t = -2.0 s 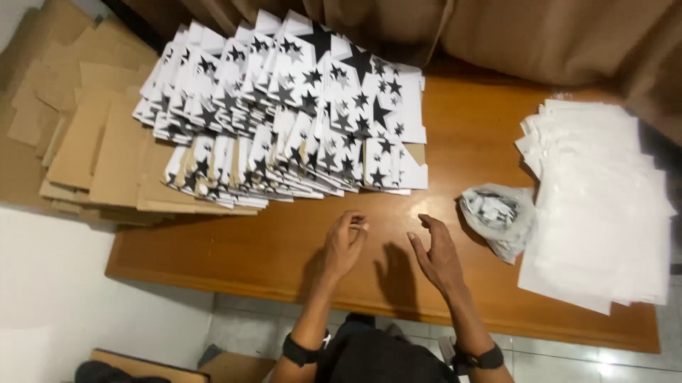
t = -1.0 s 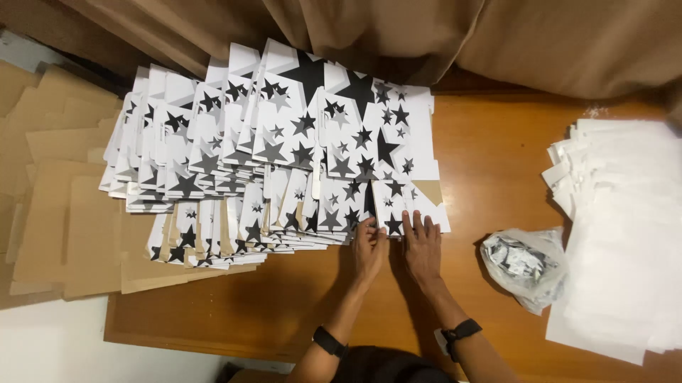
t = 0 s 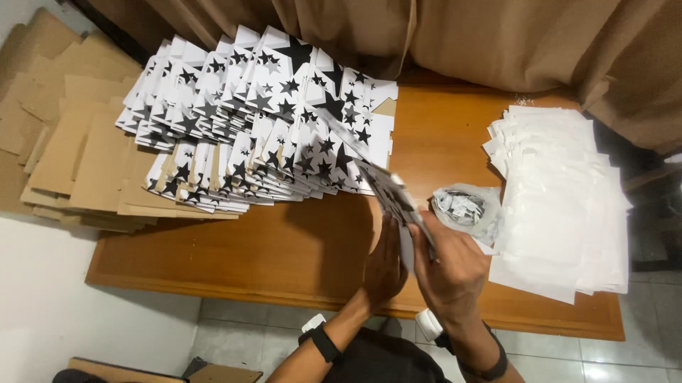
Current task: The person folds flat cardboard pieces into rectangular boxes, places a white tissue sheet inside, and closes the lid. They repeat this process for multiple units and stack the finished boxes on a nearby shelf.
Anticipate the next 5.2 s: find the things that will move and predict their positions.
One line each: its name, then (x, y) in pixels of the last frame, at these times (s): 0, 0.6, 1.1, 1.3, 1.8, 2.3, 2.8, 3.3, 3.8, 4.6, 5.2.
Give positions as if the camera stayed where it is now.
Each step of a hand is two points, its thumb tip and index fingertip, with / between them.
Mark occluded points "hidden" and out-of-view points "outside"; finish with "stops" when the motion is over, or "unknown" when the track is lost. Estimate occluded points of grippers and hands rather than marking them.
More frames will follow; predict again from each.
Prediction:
white cardboard box with black stars: (384, 191) (404, 233) (397, 264) (364, 255) (364, 245) (385, 238) (384, 241) (387, 239) (389, 241) (380, 256) (385, 253)
left hand: (407, 252)/(391, 221) (396, 278)/(397, 288) (338, 276)/(335, 296) (300, 269)/(301, 283) (324, 245)/(317, 230) (370, 251)/(357, 219) (392, 251)/(372, 217) (385, 245)/(377, 218) (385, 264)/(370, 238) (336, 236)/(335, 226) (341, 252)/(342, 234)
right hand: (411, 227)/(424, 212) (428, 321)/(471, 257) (451, 271)/(453, 257) (419, 258)/(421, 239) (388, 239)/(394, 212) (395, 245)/(402, 217) (380, 294)/(409, 234) (375, 297)/(409, 235) (377, 280)/(405, 235) (400, 284)/(397, 240) (433, 237)/(440, 230)

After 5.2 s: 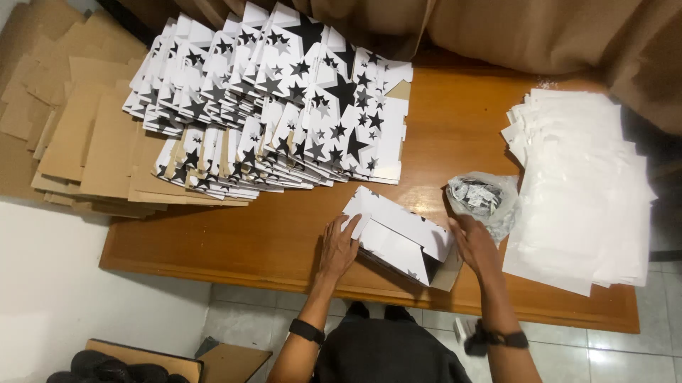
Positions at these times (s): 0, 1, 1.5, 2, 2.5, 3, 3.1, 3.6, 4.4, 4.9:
white cardboard box with black stars: (400, 237) (387, 229) (387, 230) (386, 229) (385, 227) (386, 226) (385, 225) (386, 228) (391, 220) (406, 198)
left hand: (355, 235)/(357, 217) (359, 242)/(352, 219) (359, 241)/(351, 218) (358, 244)/(356, 222) (365, 246)/(360, 227) (366, 247)/(360, 228) (366, 248)/(360, 230) (366, 254)/(359, 230) (364, 237)/(320, 205) (354, 232)/(338, 213)
right hand: (451, 223)/(458, 215) (425, 258)/(434, 219) (408, 262)/(413, 230) (409, 261)/(414, 233) (405, 256)/(412, 230) (406, 255)/(412, 228) (406, 255)/(412, 227) (408, 252)/(413, 234) (425, 240)/(466, 204) (444, 238)/(461, 234)

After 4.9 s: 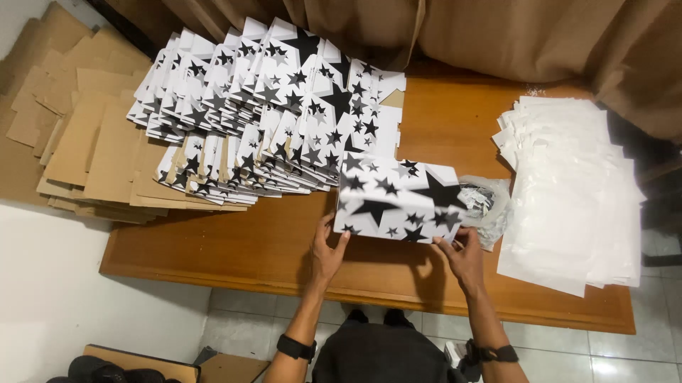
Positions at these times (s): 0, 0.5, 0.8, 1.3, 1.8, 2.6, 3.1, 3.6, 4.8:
white cardboard box with black stars: (399, 199) (393, 223) (392, 228) (400, 227) (391, 239) (395, 234) (391, 226) (396, 222) (390, 213)
left hand: (348, 232)/(333, 214) (338, 264)/(335, 248) (323, 214)/(326, 209) (363, 244)/(362, 236) (374, 268)/(366, 279) (342, 248)/(344, 223) (345, 191)/(339, 185) (347, 224)/(337, 199) (348, 250)/(342, 228)
right hand: (437, 238)/(453, 234) (443, 248)/(448, 245) (423, 267)/(423, 266) (404, 252)/(419, 234) (426, 237)/(440, 210) (455, 248)/(445, 227) (443, 205)/(450, 206) (425, 215)/(444, 190) (419, 251)/(443, 221)

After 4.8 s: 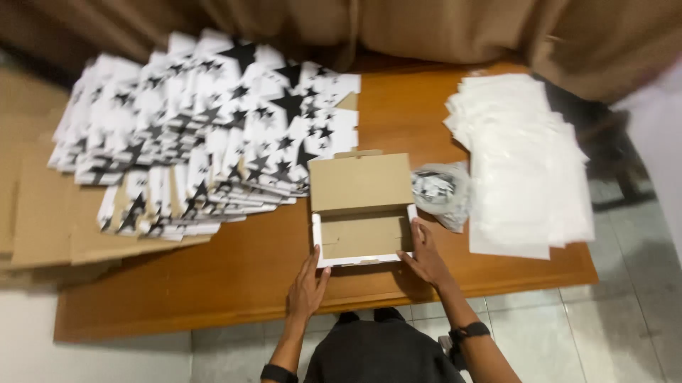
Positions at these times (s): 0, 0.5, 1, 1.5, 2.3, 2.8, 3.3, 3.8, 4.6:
white cardboard box with black stars: (363, 218) (366, 212) (350, 214) stops
white tissue sheet: (509, 186) (509, 186) (509, 186) (513, 187) (522, 196) (383, 233) (351, 243) (346, 233) (347, 228)
left hand: (327, 267)/(318, 245) (345, 244)/(339, 233) (461, 224)/(460, 220) (496, 225)/(477, 212) (488, 189)/(495, 183) (329, 240)/(322, 236) (288, 246)/(284, 240) (284, 228)/(283, 231) (320, 240)/(317, 227)
right hand: (398, 252)/(417, 218) (430, 245)/(455, 224) (503, 232)/(517, 221) (534, 205)/(554, 197) (530, 210)/(526, 199) (456, 235)/(454, 232) (408, 215)/(410, 215) (406, 206)/(415, 208) (372, 242)/(361, 218)

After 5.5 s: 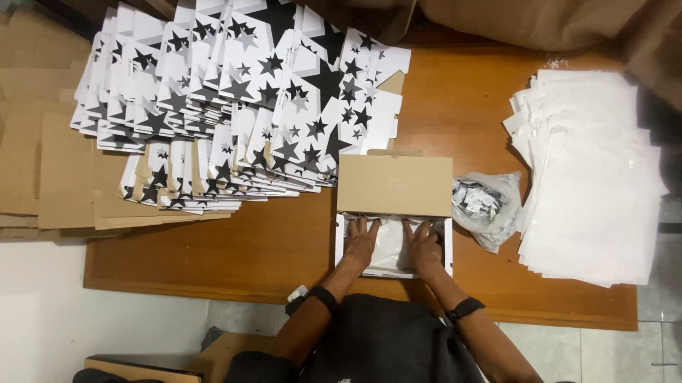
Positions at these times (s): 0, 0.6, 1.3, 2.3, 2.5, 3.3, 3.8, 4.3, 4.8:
small white sachet: hidden hidden (500, 197) (401, 242) hidden hidden hidden hidden hidden
left hand: (358, 255)/(376, 222) (436, 225)/(432, 217) (473, 219)/(468, 205) (367, 235)/(361, 228) (349, 205)/(330, 190) (350, 232)/(338, 218) (378, 262)/(381, 245) (376, 263)/(383, 256) (379, 265)/(382, 256)
right hand: (414, 253)/(407, 219) (485, 214)/(488, 207) (501, 199)/(503, 196) (413, 240)/(417, 222) (442, 217)/(463, 200) (442, 229)/(447, 219) (405, 262)/(412, 230) (403, 266)/(405, 235) (405, 269)/(392, 259)

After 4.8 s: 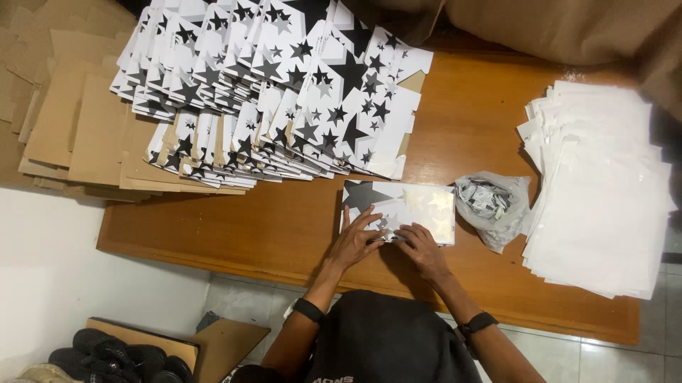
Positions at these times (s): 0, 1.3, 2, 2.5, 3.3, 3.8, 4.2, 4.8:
white cardboard box with black stars: (397, 213) (400, 220) (383, 225) (340, 281) outside outside hidden hidden
left hand: (381, 245)/(385, 237) (371, 241)/(378, 238) (396, 301)/(365, 255) (373, 349)/(318, 328) outside outside unknown
right hand: (406, 251)/(394, 239) (394, 258)/(393, 239) (424, 254)/(431, 225) (394, 315)/(387, 266) outside outside unknown

